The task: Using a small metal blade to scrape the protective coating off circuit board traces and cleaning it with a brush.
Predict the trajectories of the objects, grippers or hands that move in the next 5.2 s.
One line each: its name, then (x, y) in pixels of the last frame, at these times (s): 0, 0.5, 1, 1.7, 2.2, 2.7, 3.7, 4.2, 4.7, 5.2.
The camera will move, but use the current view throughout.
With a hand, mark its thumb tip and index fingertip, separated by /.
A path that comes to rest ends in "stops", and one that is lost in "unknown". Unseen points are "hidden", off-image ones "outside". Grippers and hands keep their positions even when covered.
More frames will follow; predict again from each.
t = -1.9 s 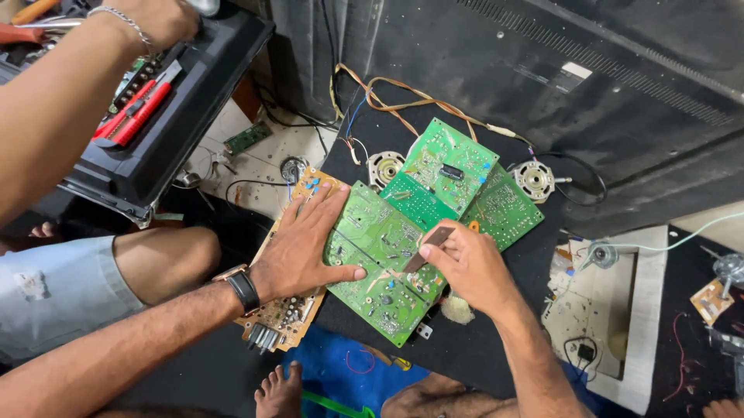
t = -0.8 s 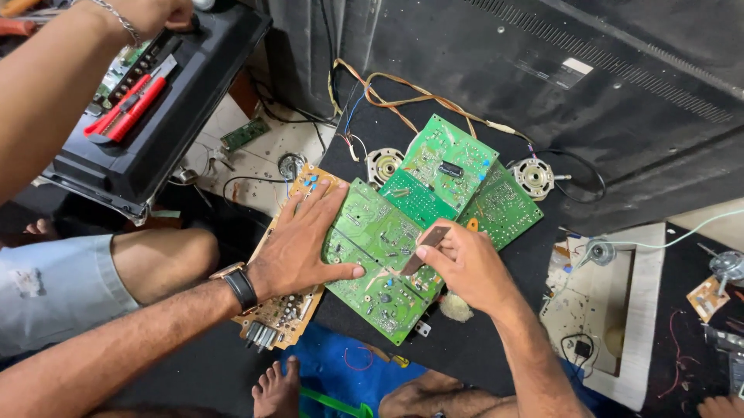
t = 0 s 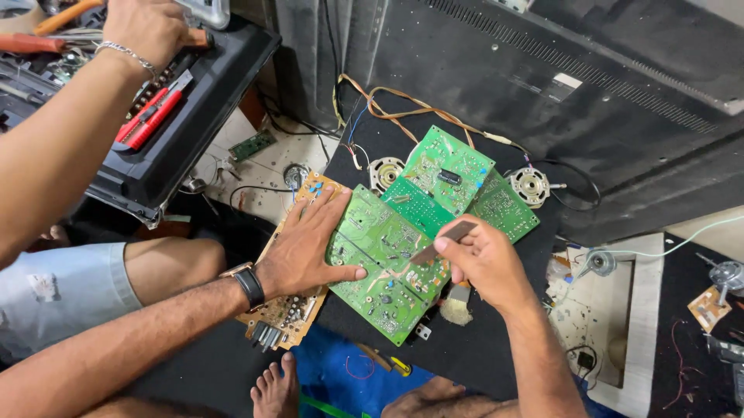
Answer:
small metal blade: (442, 243) (465, 234) (479, 242) (550, 262) (691, 307) (640, 302) (581, 284) (529, 268) (482, 270) (463, 272)
large light green circuit board: (384, 265) (387, 267) (390, 271) (411, 285) (459, 274) (423, 277) (388, 237) (391, 258) (384, 257) (398, 273)
left hand: (369, 276)/(347, 192) (369, 278)/(344, 192) (373, 273)/(347, 193) (400, 267)/(394, 186) (438, 262)/(487, 173) (406, 269)/(446, 244) (354, 198)/(366, 176) (353, 212)/(362, 202) (349, 217)/(357, 196) (376, 267)/(380, 198)
right hand: (441, 244)/(436, 239) (460, 236)/(460, 233) (473, 240)/(472, 238) (548, 256)/(550, 256) (702, 310)/(709, 304) (646, 301)/(648, 293) (582, 286)/(578, 277) (526, 272)/(524, 262) (476, 276)/(475, 273) (453, 276)/(451, 274)

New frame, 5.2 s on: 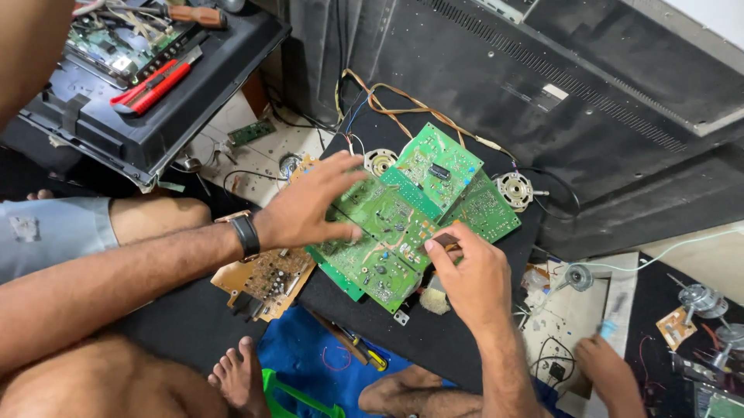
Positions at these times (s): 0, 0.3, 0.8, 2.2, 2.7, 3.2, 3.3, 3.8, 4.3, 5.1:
small metal blade: (442, 243) (436, 247) (423, 230) (416, 225) (415, 223) (414, 223) (414, 224) (412, 223) (413, 224) (422, 220)
left hand: (361, 235)/(369, 172) (347, 287)/(375, 206) stops
right hand: (432, 246)/(431, 244) (421, 254)/(423, 249) (420, 233)/(418, 234) (410, 228)/(413, 230) (407, 223)/(412, 225) (406, 225)/(410, 226) (404, 224)/(410, 226) (406, 225)/(408, 226) (408, 225)/(409, 224) (416, 223)/(418, 224)

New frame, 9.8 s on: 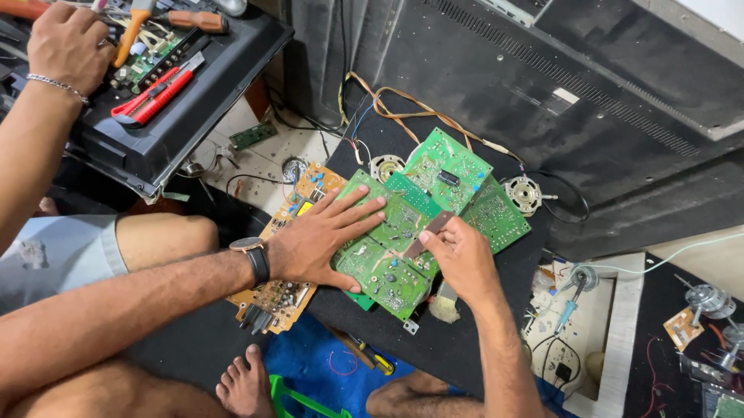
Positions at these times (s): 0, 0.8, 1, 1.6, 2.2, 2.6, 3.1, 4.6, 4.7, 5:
small metal blade: (428, 235) (462, 237) (458, 239) (455, 242) (481, 229) (449, 218) (446, 220) stops
right hand: (423, 236)/(424, 234) (453, 242)/(454, 242) (451, 246)/(450, 242) (440, 256)/(446, 257) (475, 229)/(477, 231) (439, 221)/(443, 226) (435, 224)/(440, 230) (435, 222)/(448, 232) (433, 222)/(446, 233) (435, 228)/(448, 238)

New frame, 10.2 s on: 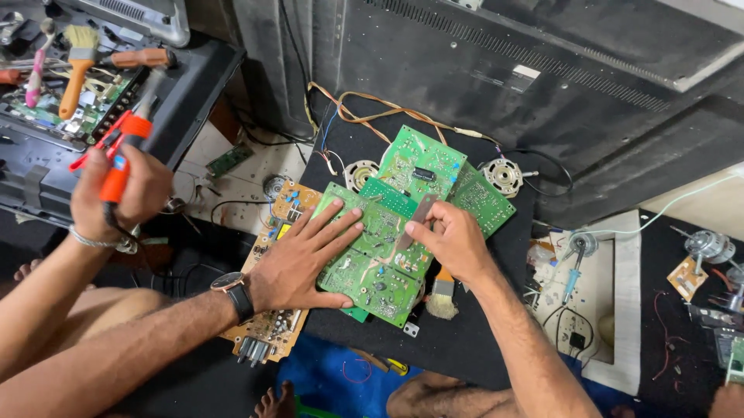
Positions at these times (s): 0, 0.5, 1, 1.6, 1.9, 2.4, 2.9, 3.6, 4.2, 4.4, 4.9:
small metal blade: (416, 223) (411, 228) (409, 228) (407, 232) (409, 226) (403, 232) stops
right hand: (407, 228)/(423, 235) (400, 233)/(414, 238) (399, 230)/(412, 236) (400, 236)/(411, 239) (402, 230)/(413, 235) (398, 240)/(412, 246) (398, 238)/(409, 244) (400, 234)/(414, 241) (400, 240)/(418, 246) (401, 236)/(417, 241) (396, 233)/(410, 240)

